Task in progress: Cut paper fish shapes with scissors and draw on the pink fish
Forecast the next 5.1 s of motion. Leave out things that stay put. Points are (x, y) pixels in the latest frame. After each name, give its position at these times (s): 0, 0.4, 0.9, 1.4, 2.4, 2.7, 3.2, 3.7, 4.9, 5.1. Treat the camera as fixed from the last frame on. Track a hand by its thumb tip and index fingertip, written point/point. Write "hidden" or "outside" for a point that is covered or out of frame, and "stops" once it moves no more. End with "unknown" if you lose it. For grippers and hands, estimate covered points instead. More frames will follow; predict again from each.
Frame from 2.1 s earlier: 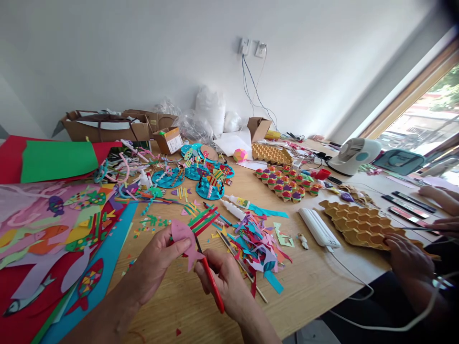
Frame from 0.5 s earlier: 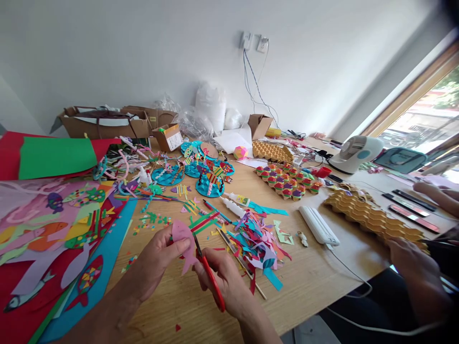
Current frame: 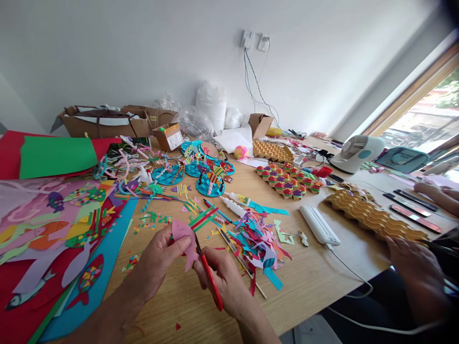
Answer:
pink paper fish: (186, 241) (186, 240) (186, 240) (185, 242) (186, 245) (186, 246) (187, 248) (188, 249) (182, 255) (181, 256)
red-handled scissors: (206, 267) (206, 266) (207, 266) (207, 268) (207, 269) (207, 269) (207, 269) (208, 269) (206, 275) (206, 276)
left hand: (192, 237)/(192, 243) (194, 238)/(191, 245) (195, 237)/(191, 245) (193, 238)/(189, 248) (194, 243)/(192, 251) (194, 244)/(190, 250) (192, 236)/(188, 248) (194, 237)/(190, 249) (190, 243)/(182, 253) (189, 244)/(182, 254)
right hand: (190, 261)/(201, 279) (191, 260)/(203, 279) (191, 260)/(204, 280) (190, 264)/(206, 284) (191, 267)/(207, 284) (191, 268)/(207, 283) (193, 265)/(206, 283) (192, 266)/(204, 283) (195, 276)/(207, 291) (194, 276)/(205, 291)

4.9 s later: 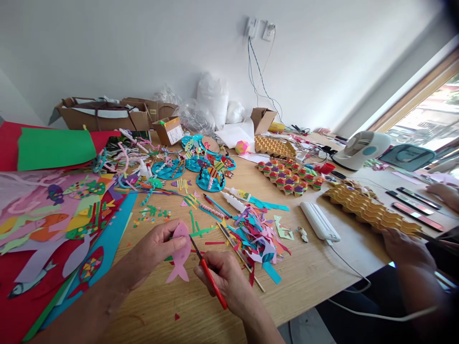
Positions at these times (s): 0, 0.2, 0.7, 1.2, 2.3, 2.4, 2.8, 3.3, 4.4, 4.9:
pink paper fish: (181, 248) (180, 249) (183, 250) (183, 251) (186, 246) (186, 246) (186, 245) (183, 253) (184, 255) (176, 239)
red-handled scissors: (205, 269) (205, 269) (206, 269) (206, 269) (204, 268) (204, 267) (213, 250) (204, 238) (204, 239) (210, 241)
left hand: (189, 236)/(181, 246) (188, 238)/(181, 248) (192, 239)/(187, 248) (191, 239)/(185, 248) (190, 236)/(187, 244) (190, 236)/(187, 244) (189, 236)/(186, 242) (187, 246)/(185, 254) (190, 246)/(186, 252) (178, 230)/(178, 234)
right hand: (194, 269)/(205, 283) (193, 269)/(204, 284) (193, 268)/(203, 283) (192, 268)/(206, 285) (189, 265)/(205, 276) (190, 265)/(205, 278) (195, 256)/(201, 251) (191, 247)/(192, 239) (196, 244)/(197, 240) (193, 246)/(196, 241)

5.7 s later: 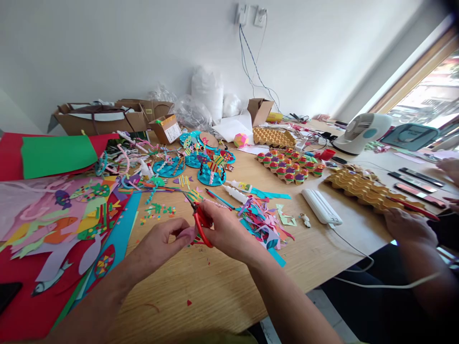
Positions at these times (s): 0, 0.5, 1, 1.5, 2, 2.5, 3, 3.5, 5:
pink paper fish: (186, 234) (183, 221) (178, 219) (177, 218) (180, 219) (183, 218) (182, 219) (182, 222) (187, 227)
red-handled scissors: (199, 221) (205, 223) (206, 228) (201, 255) (204, 252) (206, 250) (205, 250) (204, 252) (209, 254)
left hand: (193, 234)/(194, 239) (190, 219)/(189, 218) (187, 220)/(185, 224) (186, 216)/(181, 221) (191, 219)/(185, 224) (193, 218)/(189, 225) (193, 219)/(188, 226) (191, 222)/(185, 230) (197, 230)/(193, 236)
right hand: (198, 225)/(200, 224) (192, 231)/(199, 223) (193, 232)/(198, 232) (192, 251)/(200, 261) (194, 247)/(198, 262) (195, 246)/(200, 261) (194, 246)/(202, 261) (193, 249)/(203, 264) (200, 248)/(204, 262)

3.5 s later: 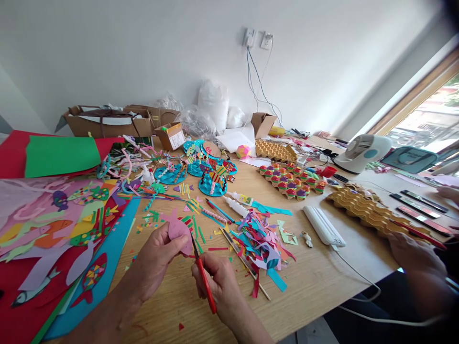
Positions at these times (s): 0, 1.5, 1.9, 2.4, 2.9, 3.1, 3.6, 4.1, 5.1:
pink paper fish: (181, 235) (187, 241) (186, 243) (182, 247) (182, 248) (183, 250) stops
red-handled scissors: (202, 269) (207, 272) (206, 273) (205, 277) (205, 279) stops
left hand: (191, 235)/(185, 244) (197, 244)/(192, 252) (194, 247)/(189, 256) (190, 251)/(185, 261) (187, 242)/(182, 254) (188, 243)/(183, 255) (189, 243)/(186, 258) (189, 242)/(186, 258) (193, 242)/(189, 259)
right hand: (191, 265)/(200, 283) (198, 265)/(201, 281) (196, 268)/(205, 285) (195, 272)/(205, 291) (195, 272)/(203, 292) stops

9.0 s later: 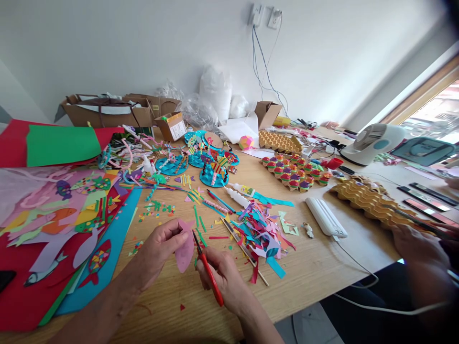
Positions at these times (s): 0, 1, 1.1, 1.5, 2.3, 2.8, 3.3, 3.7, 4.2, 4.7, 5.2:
pink paper fish: (184, 247) (186, 244) (186, 244) (186, 247) (185, 248) (187, 241) (183, 234) stops
red-handled scissors: (206, 266) (205, 265) (205, 264) (205, 266) (205, 266) (209, 250) (204, 241) (199, 262) (198, 262) (199, 262) (201, 264)
left hand: (190, 233)/(188, 241) (192, 229)/(190, 240) (191, 230)/(189, 240) (193, 234)/(192, 240) (193, 235)/(191, 243) (190, 229)/(190, 235) (192, 238)/(187, 245) (185, 229)/(183, 233) (187, 228)/(187, 229) (187, 230)/(184, 230) (188, 231)/(183, 238)
right hand: (197, 262)/(206, 278) (196, 261)/(207, 276) (195, 261)/(207, 277) (196, 261)/(207, 277) (197, 261)/(205, 277) (193, 258)/(199, 253) (186, 250)/(197, 243) (193, 257)/(200, 269) (191, 256)/(198, 271) (190, 257)/(198, 275) (192, 259)/(198, 275)

